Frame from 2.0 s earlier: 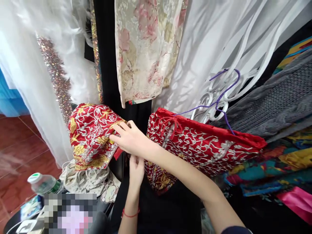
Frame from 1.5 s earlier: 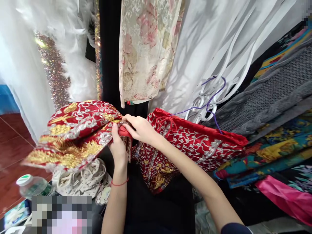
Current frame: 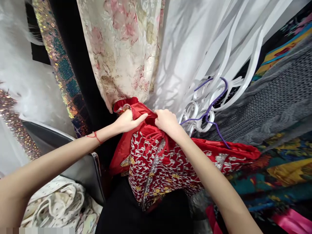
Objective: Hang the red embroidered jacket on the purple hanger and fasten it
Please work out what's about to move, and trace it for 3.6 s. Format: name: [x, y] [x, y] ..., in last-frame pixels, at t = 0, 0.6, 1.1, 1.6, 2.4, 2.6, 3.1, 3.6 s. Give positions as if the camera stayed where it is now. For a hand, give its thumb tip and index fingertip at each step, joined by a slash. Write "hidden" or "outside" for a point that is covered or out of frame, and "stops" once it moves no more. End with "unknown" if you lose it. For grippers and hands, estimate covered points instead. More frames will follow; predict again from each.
red embroidered jacket: [126, 133] [140, 142] [143, 163] [149, 172] [154, 154] [151, 159] [151, 166] [150, 152]
left hand: [145, 115]/[142, 122] outside [161, 141]/[153, 134] [166, 146]/[161, 135] [193, 113]/[188, 117] [187, 127]/[186, 127] [196, 119]/[188, 129] [161, 171]/[143, 164]
right hand: [157, 119]/[152, 118] [168, 121]/[165, 121] [168, 120]/[165, 121] [199, 129]/[189, 123] [206, 126]/[204, 129] [209, 139]/[198, 138] [207, 145]/[206, 145] [209, 135]/[208, 141]

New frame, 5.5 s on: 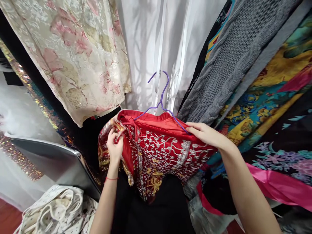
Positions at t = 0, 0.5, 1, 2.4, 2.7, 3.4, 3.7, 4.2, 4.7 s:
red embroidered jacket: [119, 146] [114, 147] [151, 125] [155, 161] [157, 158] [156, 153] [155, 156] [154, 151] [156, 152]
left hand: [121, 135]/[121, 135] [100, 123]/[100, 127] [103, 119]/[102, 127] [202, 148]/[201, 137] [183, 156]/[186, 155] [186, 187]/[181, 192] [196, 204]/[189, 215] [181, 203]/[180, 200] [172, 181]/[167, 185]

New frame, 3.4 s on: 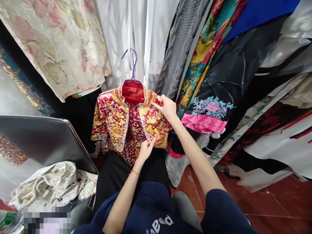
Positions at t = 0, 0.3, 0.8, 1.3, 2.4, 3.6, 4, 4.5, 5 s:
red embroidered jacket: [134, 120] [133, 120] [133, 121] [134, 119] [131, 120] [134, 120] [134, 116] [134, 116] [137, 114]
left hand: [156, 140]/[154, 145] [159, 141]/[155, 150] [155, 154]/[154, 153] [146, 138]/[144, 143] [111, 102]/[104, 95] [128, 129]/[124, 130] [136, 123]/[138, 125] [131, 137]/[132, 140] [126, 148]/[127, 149]
right hand: [151, 102]/[159, 102] [151, 101]/[159, 101] [152, 102]/[160, 102] [170, 99]/[170, 105] [152, 103]/[155, 99] [135, 122]/[137, 125] [134, 117]/[134, 121] [142, 137]/[141, 141] [142, 147]/[141, 148]

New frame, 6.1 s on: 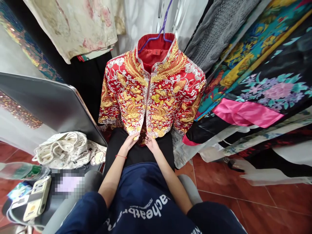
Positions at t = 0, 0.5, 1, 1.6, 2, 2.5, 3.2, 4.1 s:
left hand: [139, 133]/[138, 131] [143, 135]/[143, 133] [144, 134]/[143, 132] [144, 135]/[143, 134] [144, 135]/[143, 134] [142, 135]/[142, 136] [144, 138]/[142, 137] [143, 122]/[142, 123]

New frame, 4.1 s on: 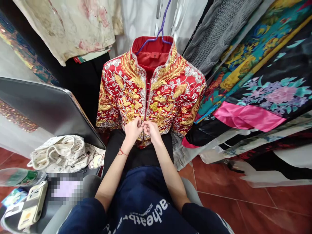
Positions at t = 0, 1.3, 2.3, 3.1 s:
red embroidered jacket: [149, 92] [148, 91] [149, 85] [147, 83]
left hand: [142, 125]/[140, 126] [143, 116]/[143, 116] [119, 52]/[120, 56] [124, 62]/[114, 71]
right hand: [144, 121]/[143, 125] [147, 83]/[141, 90] [186, 61]/[187, 66] [182, 65]/[185, 70]

